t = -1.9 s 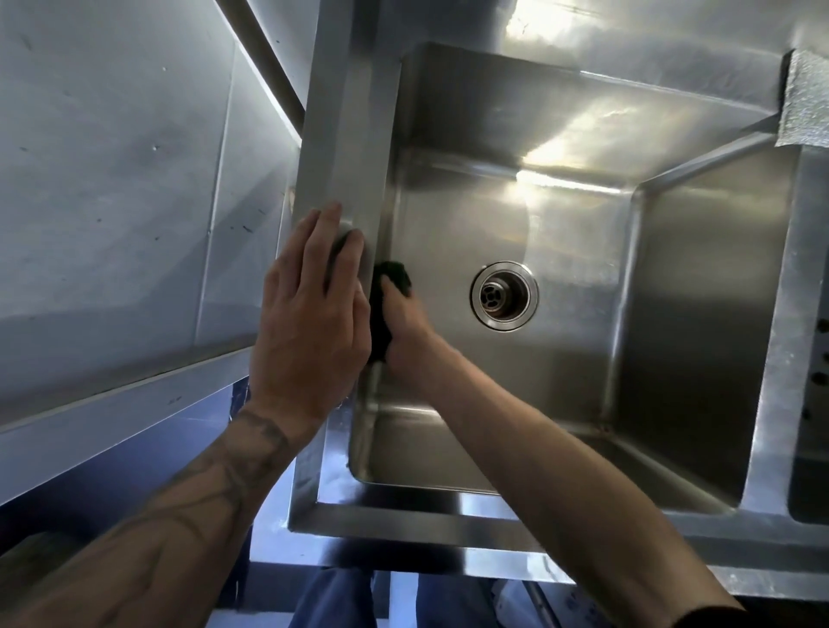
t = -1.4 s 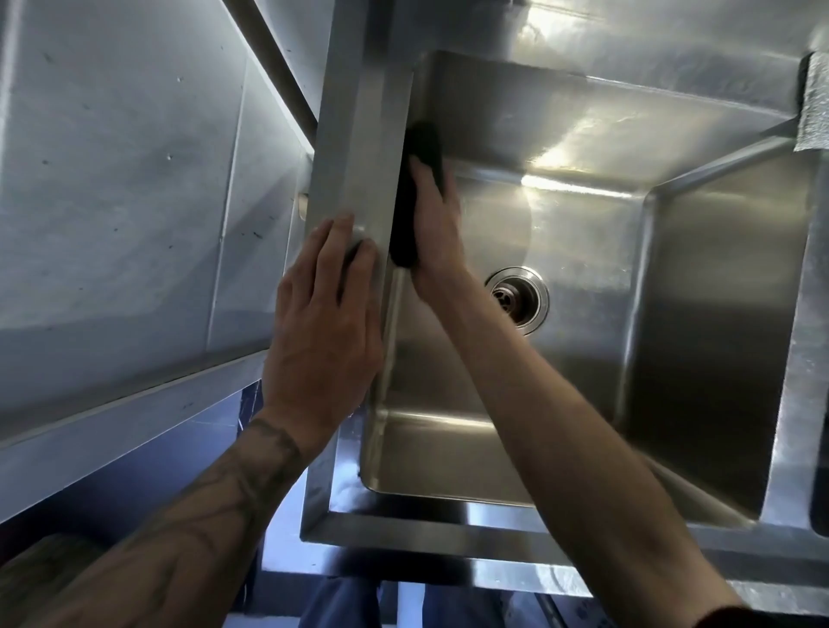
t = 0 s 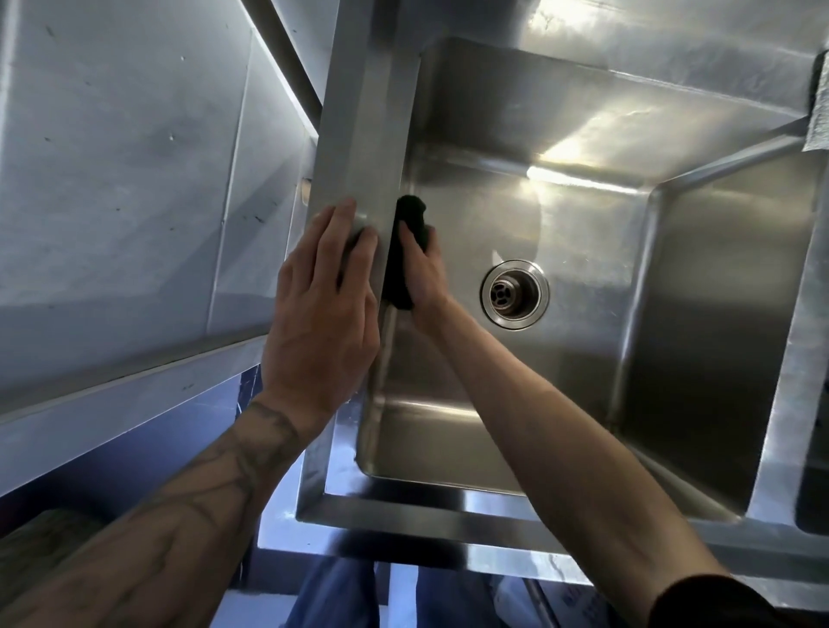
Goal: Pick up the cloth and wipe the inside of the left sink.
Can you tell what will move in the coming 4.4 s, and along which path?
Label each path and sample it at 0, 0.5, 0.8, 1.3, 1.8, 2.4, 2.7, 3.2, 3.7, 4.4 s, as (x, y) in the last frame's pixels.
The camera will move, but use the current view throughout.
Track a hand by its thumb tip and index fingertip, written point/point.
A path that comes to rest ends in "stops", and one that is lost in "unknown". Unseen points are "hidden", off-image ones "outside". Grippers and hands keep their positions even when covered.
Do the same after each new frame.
dark green cloth: (404, 250) (395, 404) (402, 406) (431, 424) (444, 441) (475, 446) (489, 452) (500, 444) (522, 429) (565, 452)
left hand: (359, 270)/(358, 228) (357, 270)/(361, 229) (359, 294)/(365, 257) (375, 441)/(334, 401) stops
right hand: (400, 230)/(401, 233) (377, 388)/(381, 379) (388, 416)/(389, 399) (410, 427)/(406, 413) (429, 444)/(434, 442) (468, 458)/(463, 447) (488, 465)/(490, 461) (502, 455)/(494, 444) (513, 443)/(505, 427) (564, 469)/(556, 461)

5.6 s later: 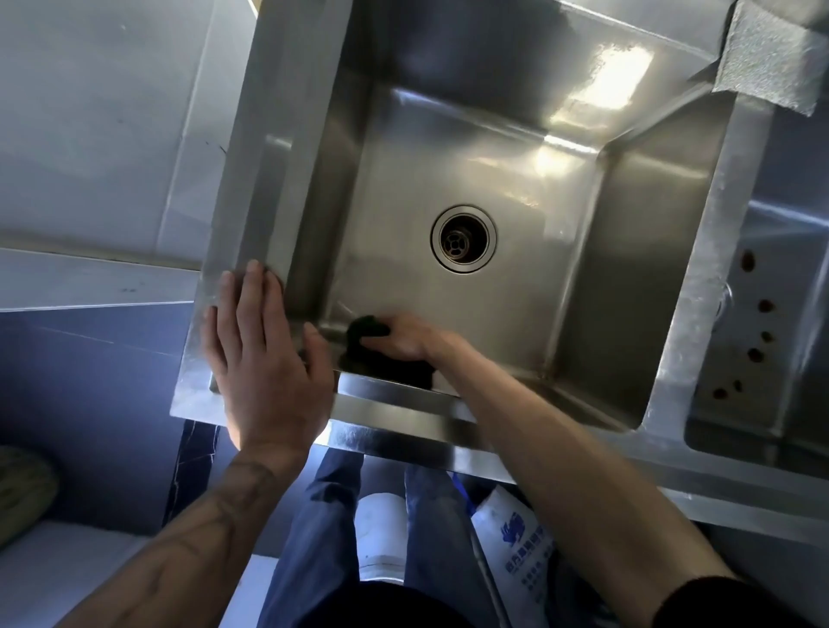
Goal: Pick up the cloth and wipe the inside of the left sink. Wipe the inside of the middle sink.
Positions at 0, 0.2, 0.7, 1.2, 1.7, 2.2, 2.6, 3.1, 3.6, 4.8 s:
dark green cloth: (373, 343) (329, 336) (527, 375) (446, 323) (550, 329) (546, 315) (583, 337) (623, 319) (599, 303) (618, 233)
left hand: (295, 324)/(255, 278) (294, 324)/(253, 278) (299, 326)/(258, 278) (394, 332)/(389, 308) (557, 322)/(532, 320) (567, 335)/(512, 314) (585, 333)/(570, 326) (650, 291)/(622, 310) (629, 281)/(600, 291) (641, 212)/(618, 226)
right hand: (361, 341)/(369, 335) (310, 340)/(319, 336) (514, 378)/(525, 375) (438, 330)/(449, 310) (584, 333)/(574, 306) (712, 324)/(714, 316) (705, 323)/(718, 309) (704, 323)/(720, 310) stops

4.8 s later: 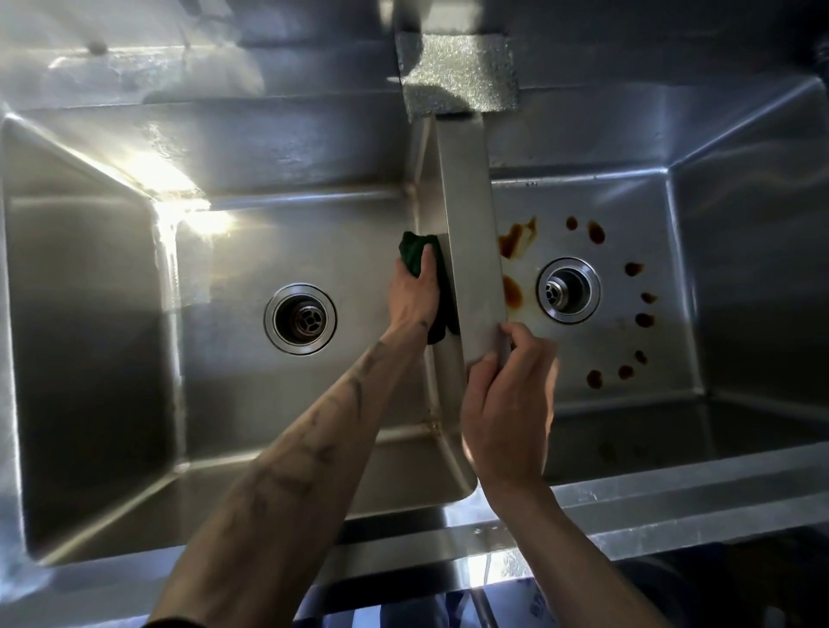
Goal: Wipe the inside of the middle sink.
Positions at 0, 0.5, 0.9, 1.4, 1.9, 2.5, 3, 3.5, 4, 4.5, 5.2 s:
dark green cloth: (422, 269) (421, 206) (415, 173) (412, 247) (426, 363) (419, 218) (432, 278) (615, 264) (585, 223) (515, 224) (490, 220)
left hand: (427, 244)/(426, 259) (424, 184)/(428, 196) (420, 147)/(420, 162) (421, 232)/(410, 240) (442, 374)/(423, 365) (427, 198)/(421, 209) (444, 238)/(441, 243) (624, 230)/(600, 251) (534, 219)/(520, 209) (498, 233)/(470, 191) (494, 233)/(468, 188)
right hand: (494, 354)/(504, 329) (493, 353)/(504, 325) (491, 353)/(504, 325) (495, 355)/(505, 326) (494, 354)/(507, 326) (494, 356)/(505, 329) (495, 351)/(505, 326) (639, 294)/(636, 247) (576, 234)/(603, 199) (523, 217)/(533, 190) (471, 229)/(487, 204)

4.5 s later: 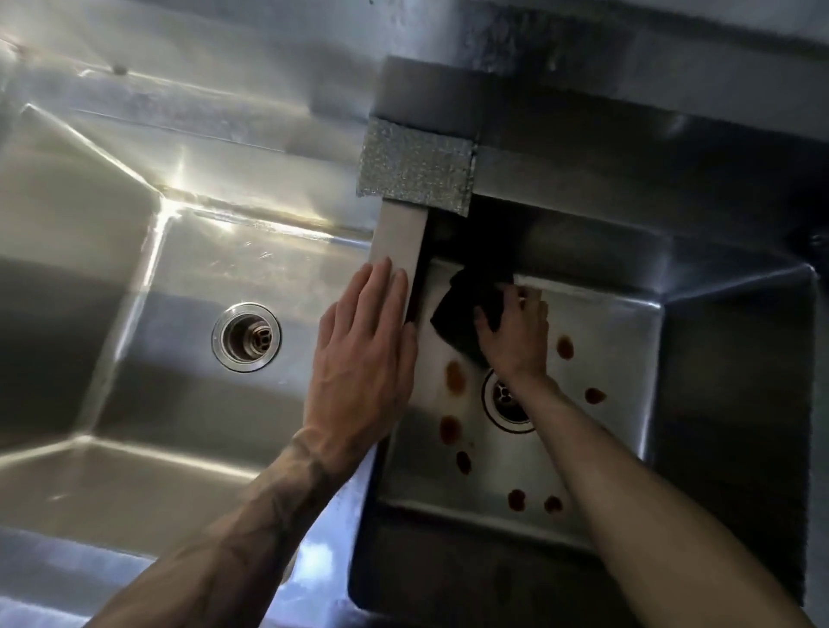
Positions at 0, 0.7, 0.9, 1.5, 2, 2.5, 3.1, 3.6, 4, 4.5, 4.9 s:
dark green cloth: (471, 313) (456, 301) (476, 307) (449, 312) (443, 340) (477, 330) (443, 348) (437, 392) (432, 415) (439, 410) (431, 436)
right hand: (479, 309)/(499, 286) (434, 304)/(458, 284) (470, 315)/(487, 296) (437, 324)/(455, 300) (440, 357)/(447, 327) (468, 343)/(482, 318) (433, 365)/(449, 336) (438, 407)/(438, 374) (435, 428)/(432, 395) (445, 422)/(443, 393) (440, 449)/(432, 417)

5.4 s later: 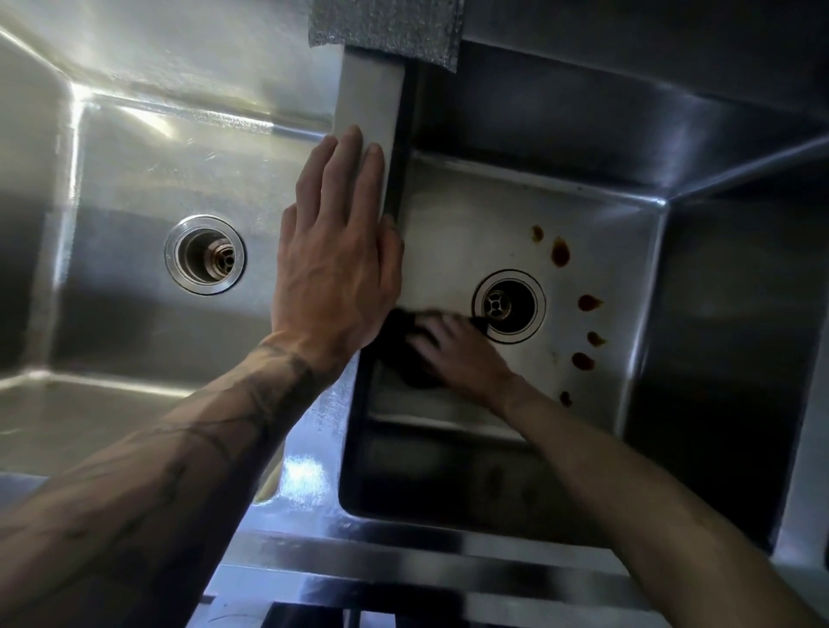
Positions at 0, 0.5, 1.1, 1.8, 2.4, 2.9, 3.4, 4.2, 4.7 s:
dark green cloth: (414, 347) (413, 331) (430, 346) (446, 304) (440, 310) (455, 358) (490, 354) (491, 370) (493, 398)
right hand: (423, 358)/(413, 332) (412, 340)/(413, 312) (433, 367)/(434, 331) (444, 318)/(451, 290) (435, 331)/(447, 302) (462, 379)/(468, 341) (491, 371)/(507, 340) (488, 391)/(505, 356) (506, 427)/(508, 388)

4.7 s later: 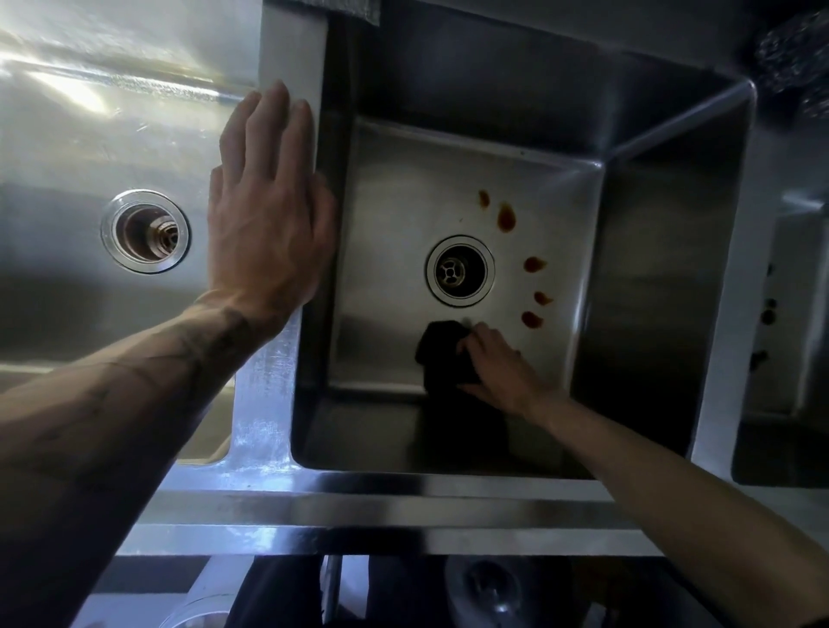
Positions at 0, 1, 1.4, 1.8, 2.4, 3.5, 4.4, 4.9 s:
dark green cloth: (449, 360) (486, 311) (492, 316) (503, 318) (486, 359) (528, 353) (517, 310) (536, 277)
right hand: (463, 385)/(464, 349) (484, 330)/(501, 298) (492, 335)/(507, 304) (506, 336)/(520, 307) (506, 383)/(501, 350) (553, 376)/(551, 345) (532, 334)/(537, 307) (538, 293)/(559, 272)

